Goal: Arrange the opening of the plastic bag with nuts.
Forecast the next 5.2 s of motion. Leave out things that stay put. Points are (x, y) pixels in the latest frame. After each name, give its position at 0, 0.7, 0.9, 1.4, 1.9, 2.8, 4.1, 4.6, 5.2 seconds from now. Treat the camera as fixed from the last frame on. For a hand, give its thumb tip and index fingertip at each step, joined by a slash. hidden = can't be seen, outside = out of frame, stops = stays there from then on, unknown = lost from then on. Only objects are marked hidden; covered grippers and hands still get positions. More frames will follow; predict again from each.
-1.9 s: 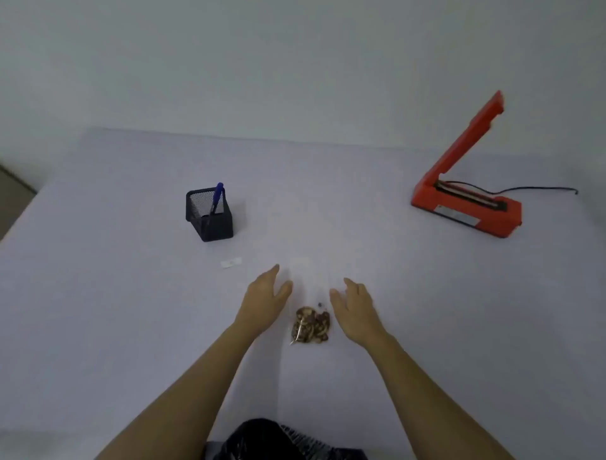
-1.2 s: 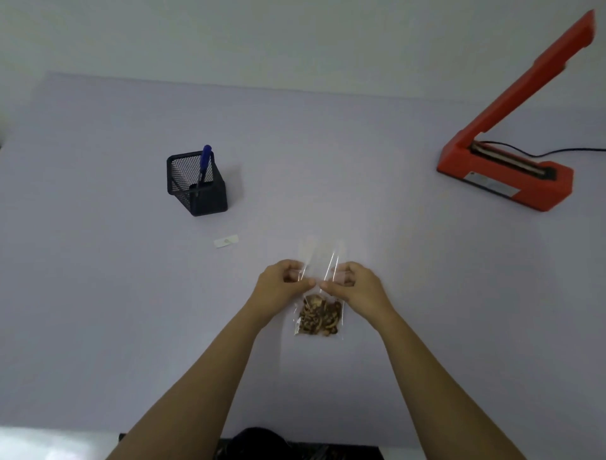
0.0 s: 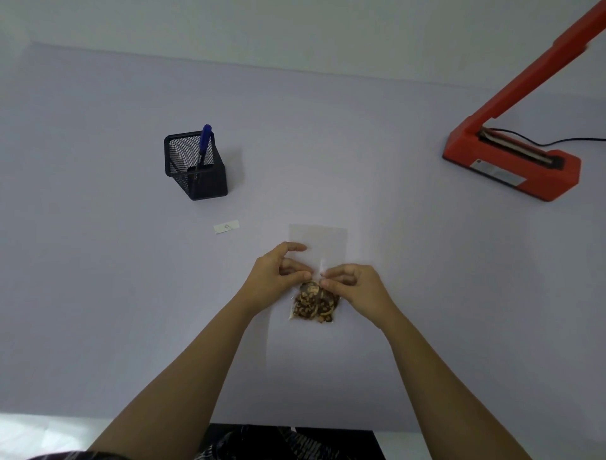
left hand: (310, 274)/(308, 250) (301, 281)/(300, 280) (311, 278)/(303, 270) (306, 285)/(297, 287) (307, 280)/(292, 255) (303, 279)/(297, 266) (307, 274)/(312, 275) (315, 277)/(320, 242) (309, 282)/(316, 270)
right hand: (321, 284)/(323, 277) (322, 283)/(323, 277) (321, 286)/(321, 279) (321, 286)/(322, 283) (327, 283)/(332, 279) (333, 283)/(337, 280) (329, 276)/(326, 276) (327, 278)/(332, 245) (330, 279)/(324, 269)

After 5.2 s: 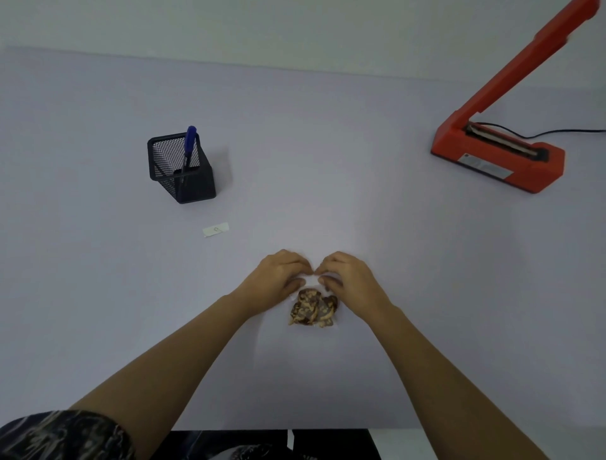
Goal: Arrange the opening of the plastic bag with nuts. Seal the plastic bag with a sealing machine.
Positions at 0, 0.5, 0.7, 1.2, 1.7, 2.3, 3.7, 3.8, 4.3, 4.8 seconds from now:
red heat sealing machine: (497, 155) (497, 155) (497, 155) (497, 155) (497, 155) (497, 155) (504, 215) (501, 223) stops
left hand: (301, 283)/(308, 270) (308, 276)/(310, 237) (306, 278)/(308, 247) (306, 276)/(307, 241) (307, 276)/(305, 236) (335, 227)/(339, 199) (448, 220)/(441, 187) (444, 228)/(437, 194) (334, 239)/(320, 213) (302, 270)/(286, 269)
right hand: (322, 279)/(316, 269) (320, 277)/(323, 244) (320, 277)/(324, 244) (320, 275)/(322, 246) (318, 278)/(330, 237) (368, 227)/(378, 206) (522, 265)/(553, 238) (519, 276)/(552, 248) (424, 283)/(428, 271) (337, 261)/(340, 263)

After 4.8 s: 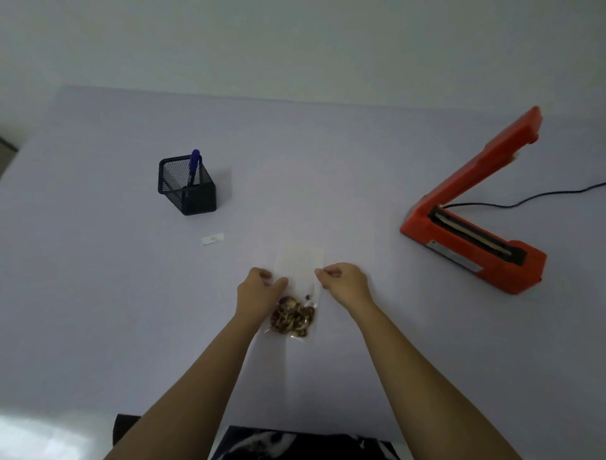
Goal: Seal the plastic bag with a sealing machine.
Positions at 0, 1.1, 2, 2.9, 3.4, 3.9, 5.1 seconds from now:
clear plastic bag of nuts: (296, 299) (448, 284) (452, 283) (450, 280) stops
red heat sealing machine: (472, 246) (472, 246) (472, 246) (473, 243) (450, 242) (442, 241) (441, 243)
left hand: (284, 278)/(271, 277) (438, 265)/(444, 277) (444, 258)/(447, 269) stops
right hand: (317, 271)/(322, 274) (525, 288)/(539, 270) (575, 143)/(583, 103) (571, 151)/(554, 158) (560, 238)/(552, 220) (539, 249)/(534, 233) (541, 251)/(531, 235)

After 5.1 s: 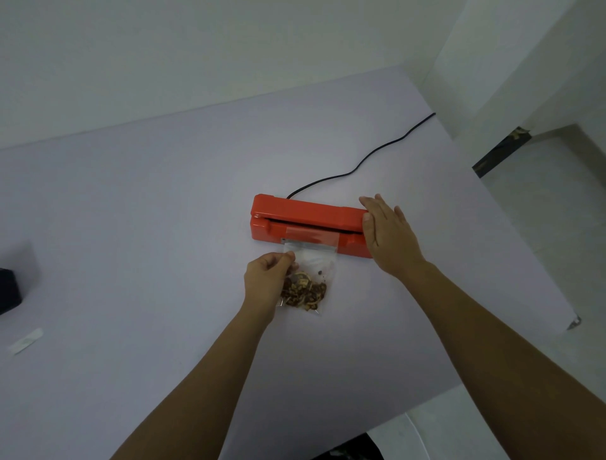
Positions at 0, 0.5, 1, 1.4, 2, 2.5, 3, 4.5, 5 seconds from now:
clear plastic bag of nuts: (308, 274) (307, 275) (307, 273) (305, 273) (305, 273) (309, 270) (312, 264) (305, 272) (210, 336)
left hand: (292, 252)/(297, 263) (291, 253)/(297, 264) (292, 252)/(298, 262) (290, 252)/(295, 261) (290, 253)/(295, 261) (291, 236)/(292, 251) (291, 227)/(294, 236) (276, 237)/(278, 247) (174, 298)/(181, 308)
right hand: (369, 216)/(364, 200) (369, 216)/(362, 200) (367, 212)/(364, 194) (367, 206)/(365, 171) (264, 141)/(275, 78) (350, 250)/(363, 204) (350, 249)/(365, 207) (353, 236)/(377, 195) (230, 306)/(227, 302)

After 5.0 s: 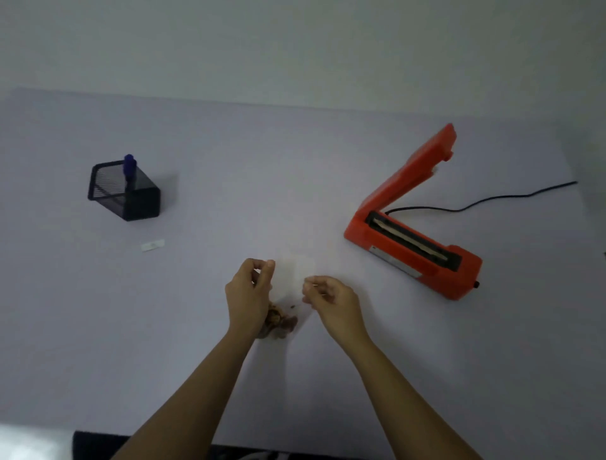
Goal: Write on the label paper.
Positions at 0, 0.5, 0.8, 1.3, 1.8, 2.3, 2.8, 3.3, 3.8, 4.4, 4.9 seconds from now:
clear plastic bag of nuts: (284, 304) (238, 313) (229, 314) (215, 303) stops
blue marker pen: (129, 177) (129, 177) (129, 177) (129, 177) (130, 182) (155, 140) (189, 156) (191, 192) (249, 168) (192, 219) (186, 242)
small blue pen cap: hidden hidden hidden hidden hidden (128, 172) (132, 204) (137, 234) (142, 267) (78, 262) (77, 266)
left hand: (267, 259)/(268, 270) (227, 269)/(221, 286) (217, 265)/(216, 263) (59, 176)/(58, 171) (86, 178)/(100, 177) (63, 155)/(67, 144) (138, 181)/(149, 199) (142, 213)/(154, 234) (127, 265)/(140, 285) (73, 263)/(70, 259) (128, 260)/(130, 246)
right hand: (306, 286)/(305, 282) (266, 291)/(267, 289) (265, 276)/(278, 266) (149, 160)/(154, 155) (114, 166)/(119, 160) (155, 99)/(151, 95) (158, 134)/(152, 164) (176, 190)/(168, 200) (231, 158)/(224, 175) (148, 214)/(151, 223) (144, 227)/(149, 242)

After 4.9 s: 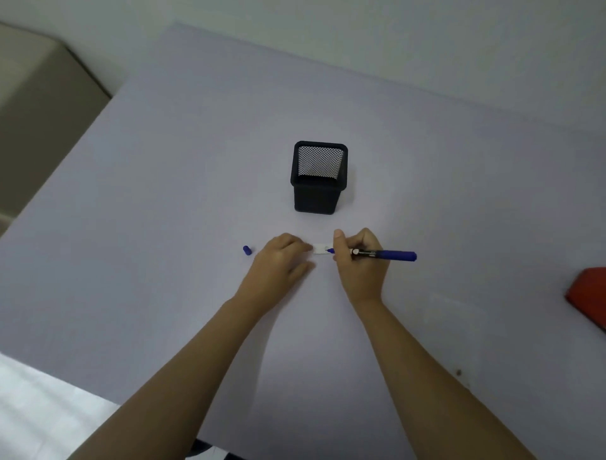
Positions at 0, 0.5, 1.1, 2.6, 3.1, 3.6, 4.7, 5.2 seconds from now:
blue marker pen: (371, 253) (370, 253) (370, 256) (359, 236) (356, 239) stops
left hand: (311, 261)/(310, 243) (317, 261)/(317, 244) (319, 253)/(309, 260) (314, 251)/(309, 249) stops
right hand: (340, 228)/(348, 250) (346, 231)/(339, 250) (348, 230)/(338, 250) (333, 221)/(335, 244) (334, 223)/(337, 245) (331, 224)/(334, 245) stops

